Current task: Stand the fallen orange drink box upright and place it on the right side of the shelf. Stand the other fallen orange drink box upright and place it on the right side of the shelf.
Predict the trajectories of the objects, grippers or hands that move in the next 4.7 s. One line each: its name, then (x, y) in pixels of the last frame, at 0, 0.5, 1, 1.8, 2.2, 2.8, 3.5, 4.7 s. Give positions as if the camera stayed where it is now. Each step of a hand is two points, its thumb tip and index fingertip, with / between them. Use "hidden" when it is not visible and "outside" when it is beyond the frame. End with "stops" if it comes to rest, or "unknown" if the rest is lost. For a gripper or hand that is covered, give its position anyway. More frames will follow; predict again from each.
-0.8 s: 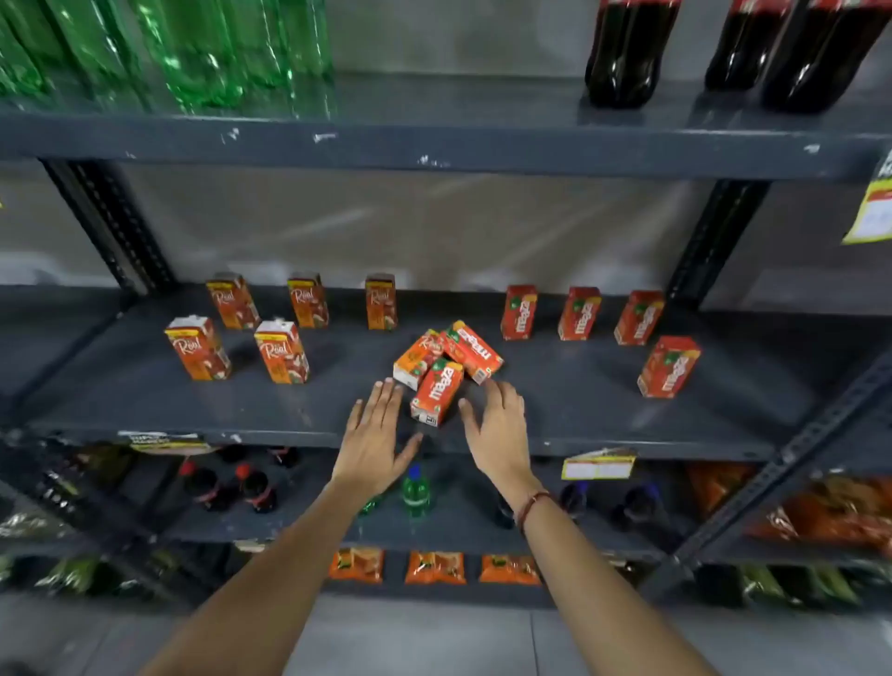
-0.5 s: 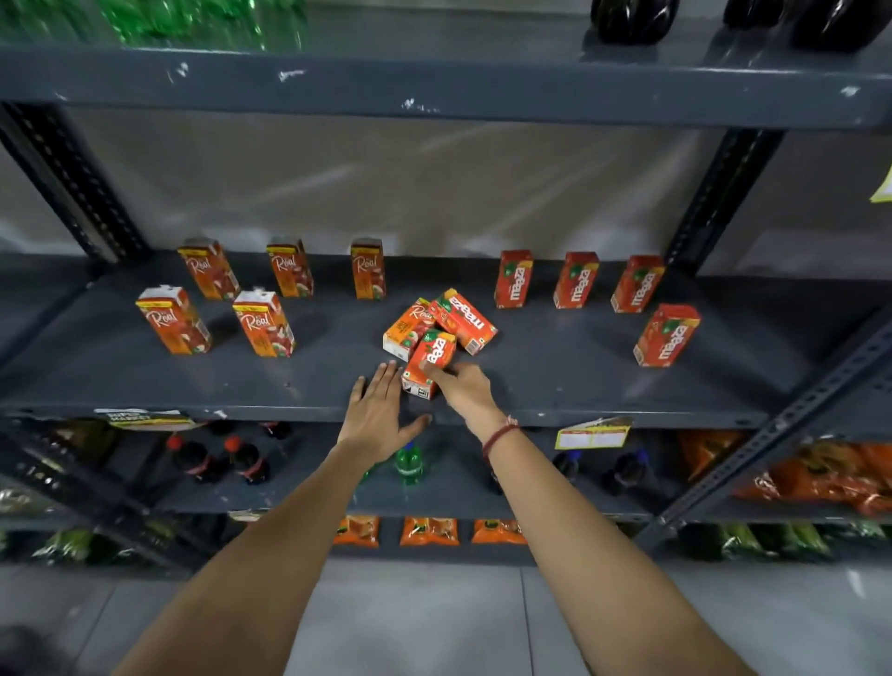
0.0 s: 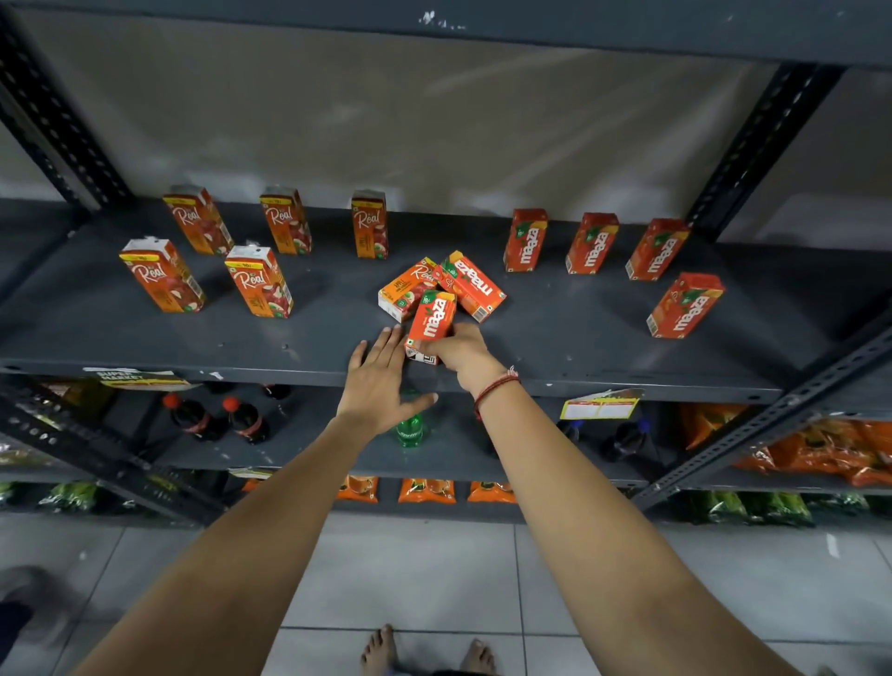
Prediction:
orange Maaza drink box: (431, 325) (429, 323) (417, 335) (558, 308) (605, 300) stops
orange Maaza drink box: (471, 286) (471, 286) (471, 286) (471, 286) (471, 286) (471, 286) (470, 290) (521, 295)
left hand: (436, 389)/(405, 330) (435, 403)/(407, 337) (430, 406)/(412, 341) (477, 396)/(451, 332) (489, 388)/(466, 328) stops
right hand: (405, 344)/(428, 335) (409, 362)/(429, 342) (408, 381)/(428, 345) (540, 351)/(566, 318) (588, 332)/(604, 307) (586, 337)/(608, 324) (478, 322)/(480, 305) (513, 329)/(537, 301)

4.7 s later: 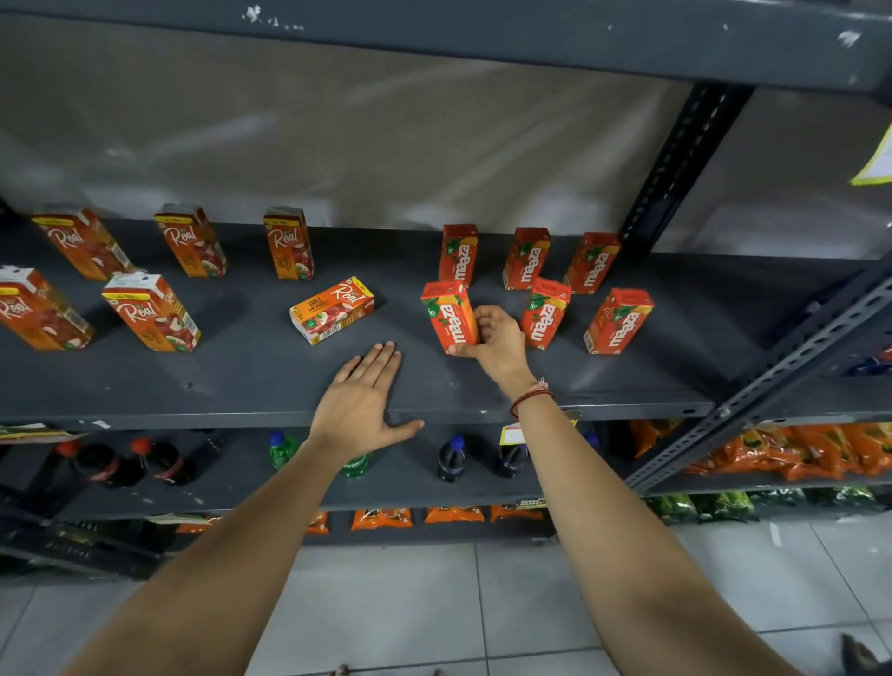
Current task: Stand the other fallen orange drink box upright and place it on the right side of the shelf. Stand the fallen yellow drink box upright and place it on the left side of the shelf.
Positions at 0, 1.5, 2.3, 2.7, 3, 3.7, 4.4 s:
yellow-orange Real juice box: (332, 309) (327, 302) (272, 315) (289, 310) (284, 310) (271, 310) (265, 310)
left hand: (422, 418)/(395, 348) (260, 370)/(245, 343) (258, 372)/(246, 339) (267, 378)/(247, 338) (266, 377)/(244, 336) (267, 378)/(242, 338) (408, 334)/(393, 320)
right hand: (446, 351)/(471, 321) (288, 300)/(356, 308) (247, 360)/(270, 340) (268, 347)/(292, 318) (280, 350)/(298, 322) (269, 345)/(289, 319) (515, 342)/(553, 342)

